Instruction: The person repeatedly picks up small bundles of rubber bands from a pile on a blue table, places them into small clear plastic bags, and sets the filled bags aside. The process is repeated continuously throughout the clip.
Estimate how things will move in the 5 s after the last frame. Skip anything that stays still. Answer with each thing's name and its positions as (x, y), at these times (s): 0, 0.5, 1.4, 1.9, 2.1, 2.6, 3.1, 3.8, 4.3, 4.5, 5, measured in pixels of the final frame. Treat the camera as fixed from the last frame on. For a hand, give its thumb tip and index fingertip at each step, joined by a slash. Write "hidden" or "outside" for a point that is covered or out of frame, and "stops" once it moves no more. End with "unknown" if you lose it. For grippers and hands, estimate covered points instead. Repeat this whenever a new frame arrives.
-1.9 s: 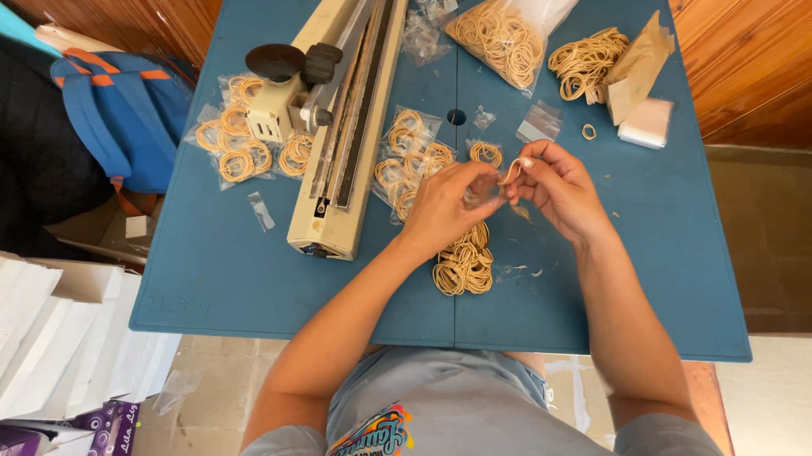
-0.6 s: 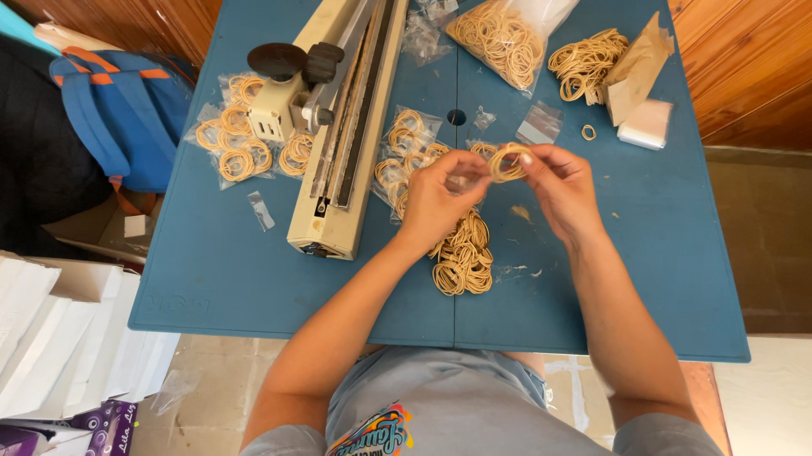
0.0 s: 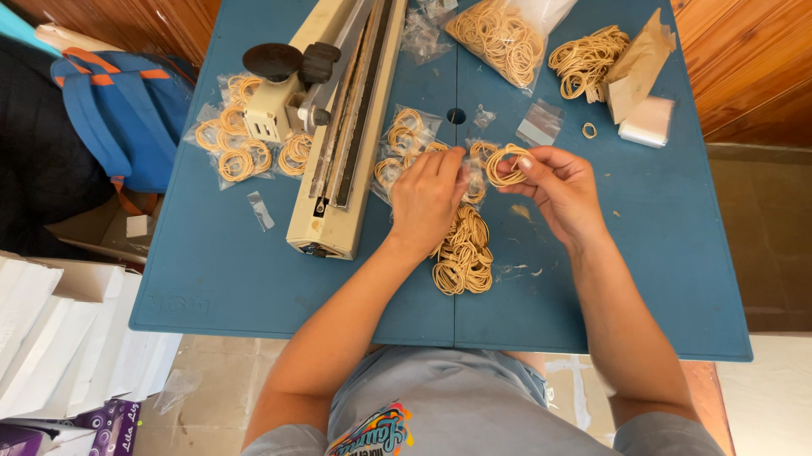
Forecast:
small coil of tan rubber bands: (507, 166) (499, 176) (496, 180) (482, 190) (485, 186) (511, 161) (506, 158) (481, 176) (474, 172) (470, 172) (481, 174)
small clear plastic bag: (467, 175) (468, 180) (473, 189) (481, 191) (483, 189) (493, 165) (500, 161) (485, 177) (483, 170) (477, 172) (492, 168)
left hand: (463, 176)/(461, 154) (460, 164)/(458, 150) (488, 202)/(481, 166) (496, 206)/(485, 171) (497, 203)/(484, 166) (503, 193)/(495, 158) (490, 183)/(483, 151) (504, 188)/(497, 157) (495, 185)/(485, 154) (496, 186)/(487, 157) (499, 187)/(498, 152)
right hand: (522, 161)/(515, 160) (512, 167)/(502, 169) (504, 172)/(496, 158) (496, 183)/(485, 177) (490, 189)/(490, 168) (527, 158)/(527, 143) (520, 162)/(526, 145) (513, 170)/(499, 163) (509, 165)/(510, 155) (499, 178)/(497, 163) (500, 173)/(505, 161)

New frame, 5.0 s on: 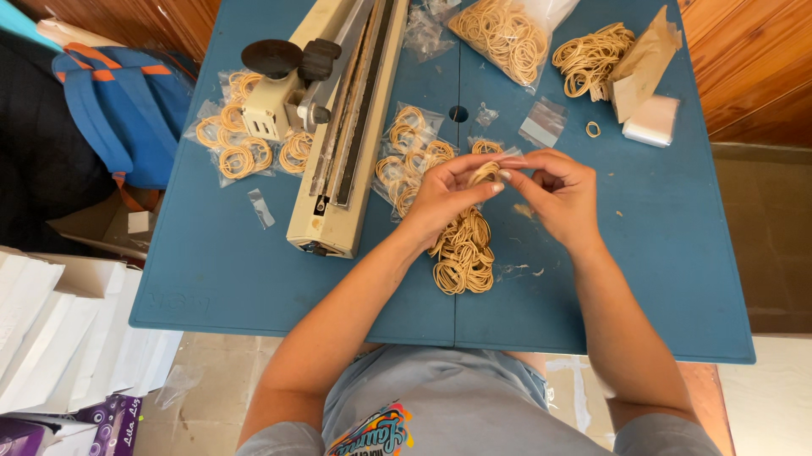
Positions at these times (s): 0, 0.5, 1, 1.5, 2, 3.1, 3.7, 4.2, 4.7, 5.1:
small coil of tan rubber bands: (483, 174) (476, 187) (485, 184) (490, 196) stops
small clear plastic bag: (495, 168) (482, 180) (485, 178) (490, 193) stops
small clear plastic bag: (543, 123) (543, 123) (543, 123) (543, 123) (535, 124) (530, 139) (511, 142) (456, 180) (453, 177) (449, 172)
left hand: (501, 187)/(501, 151) (494, 173)/(495, 158) (493, 173)/(491, 159) (486, 169)/(480, 156) (481, 166)/(477, 156) (487, 175)/(479, 159) (492, 179)/(482, 157) (464, 150)/(462, 144) (461, 146)/(454, 144) (461, 140)/(450, 142)
right hand: (503, 173)/(508, 160) (507, 168)/(514, 154) (504, 160)/(502, 159) (484, 173)/(487, 160) (535, 152)/(536, 147) (520, 151)/(533, 145) (531, 146)/(539, 141) (475, 186)/(475, 178) (517, 158)/(525, 146) (508, 161)/(512, 154)

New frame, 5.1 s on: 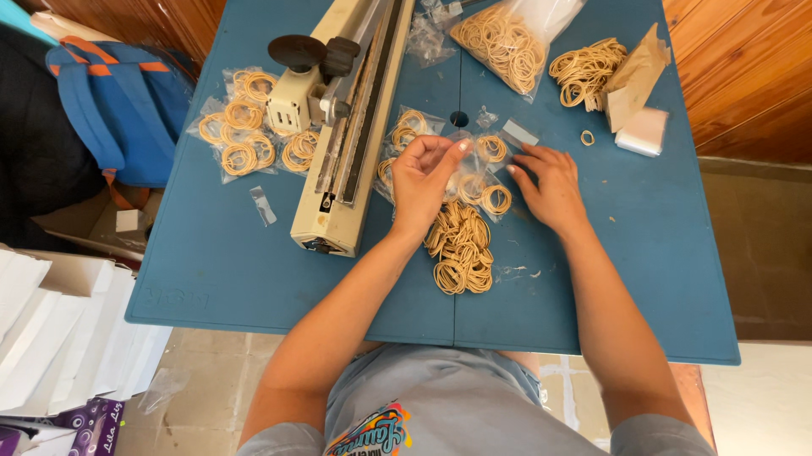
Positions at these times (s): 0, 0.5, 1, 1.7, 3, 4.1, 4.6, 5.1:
small clear plastic bag: (462, 171) (471, 183) (486, 182) (483, 184) hidden (471, 179) (473, 180) (484, 190)
small clear plastic bag: (520, 134) (545, 131) (552, 134) stops
left hand: (470, 143)/(459, 145) (480, 156)/(476, 150) (482, 169)/(477, 172) (480, 174)/(471, 175) (499, 189)/(511, 165) (472, 174)/(465, 172) (474, 173)/(467, 175) (493, 185)/(490, 183)
right hand: (510, 166)/(513, 159) (543, 146)/(540, 146) (493, 177)/(488, 172) (485, 178)/(488, 180) (489, 185)/(471, 188) (499, 209)/(495, 201) (489, 214)/(484, 223) (505, 207)/(503, 199)

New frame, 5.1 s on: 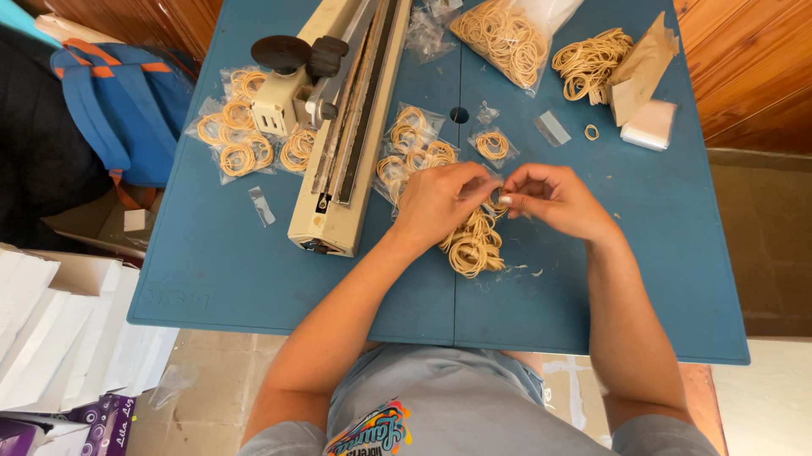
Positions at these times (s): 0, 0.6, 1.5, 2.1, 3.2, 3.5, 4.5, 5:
small clear plastic bag: (480, 189) (472, 186) (481, 193) (482, 223) (475, 174) (480, 176) (481, 181) (488, 189)
small coil of tan rubber bands: (499, 203) (505, 195) (511, 194) (522, 179) (534, 175) (523, 182) (504, 195) (503, 192)
loose pile of tan rubber bands: (472, 242) (478, 234) (482, 241) (477, 258) (477, 249) stops
left hand: (491, 182)/(488, 180) (491, 184)/(490, 176) (498, 197)/(499, 189) (503, 247)/(500, 237) (479, 178)/(482, 159) (475, 176)/(478, 156) (461, 162)/(476, 134) (471, 177)/(488, 143)
right hand: (506, 203)/(504, 196) (499, 232)/(494, 216) (509, 193)/(508, 185) (523, 183)/(526, 169) (541, 165)/(544, 158) (521, 169)/(517, 158) (495, 183)/(505, 171) (483, 190)/(491, 173)

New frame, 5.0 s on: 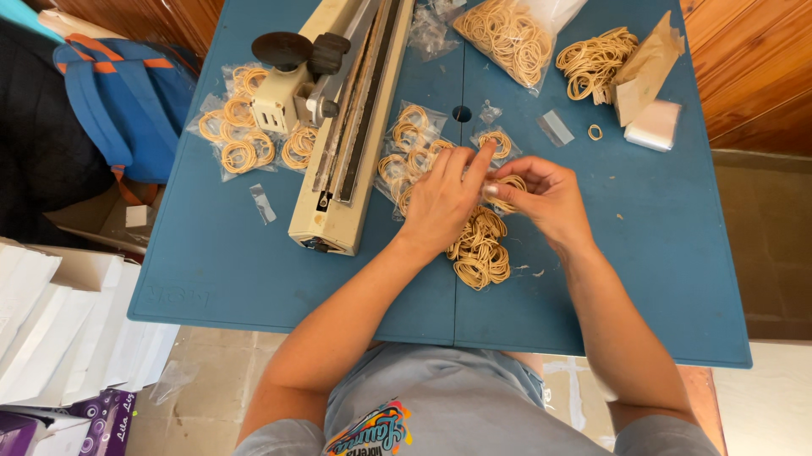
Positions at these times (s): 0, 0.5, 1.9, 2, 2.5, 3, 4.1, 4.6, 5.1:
small clear plastic bag: (491, 189) (493, 188) (484, 181) (480, 179) (492, 174) (488, 173) (466, 177) (437, 162) (433, 159)
small coil of tan rubber bands: (506, 193) (501, 190) (482, 182) (475, 179) (488, 174) (487, 170) (459, 170) (436, 162) (432, 159)
left hand: (473, 177)/(491, 143) (473, 178)/(488, 143) (492, 190)/(486, 140) (490, 188)/(480, 136) (512, 194)/(478, 124) (502, 184)/(496, 151) (485, 168)/(480, 149) (457, 163)/(434, 125) (456, 161)/(434, 125)
right hand: (485, 190)/(494, 173) (499, 182)/(508, 156) (498, 176)/(521, 153) (505, 171)/(511, 159) (513, 163)/(512, 155) (498, 170)/(505, 151) (491, 178)/(488, 156) (544, 154)/(549, 146) (556, 144)/(573, 125)

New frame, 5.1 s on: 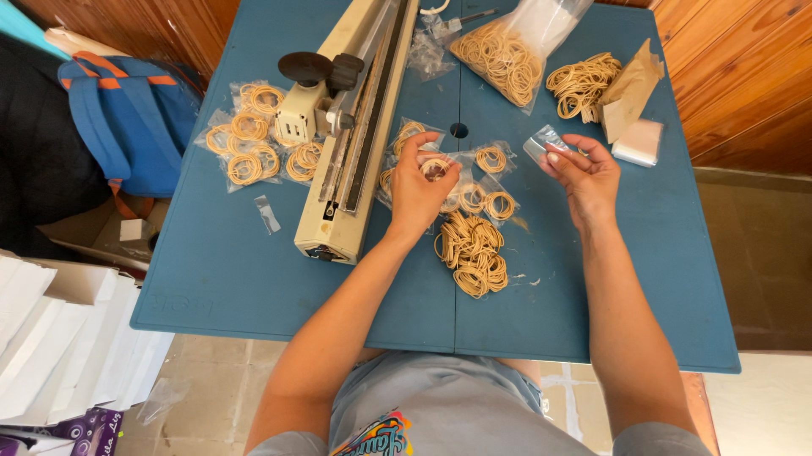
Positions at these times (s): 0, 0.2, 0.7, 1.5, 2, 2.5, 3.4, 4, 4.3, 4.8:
small clear plastic bag: (546, 144) (548, 140) (551, 139) (497, 184) (496, 177) (490, 183) (483, 184) (481, 192) (480, 196) (476, 203)
left hand: (457, 170)/(436, 137) (455, 169)/(437, 138) (456, 172)/(448, 154) (486, 189)/(488, 173) (491, 190)/(486, 166) (483, 180)/(478, 172) (494, 197)/(493, 150) (479, 215)/(493, 182) (488, 208)/(483, 199) (491, 223)/(489, 218)
right hand: (550, 155)/(565, 138) (546, 157)/(568, 134) (551, 152)/(567, 140) (507, 186)/(514, 159) (495, 183)/(511, 164) (489, 186)/(500, 177) (498, 186)/(484, 180) (482, 211)/(469, 203) (516, 209)/(509, 192) (504, 251)/(500, 234)

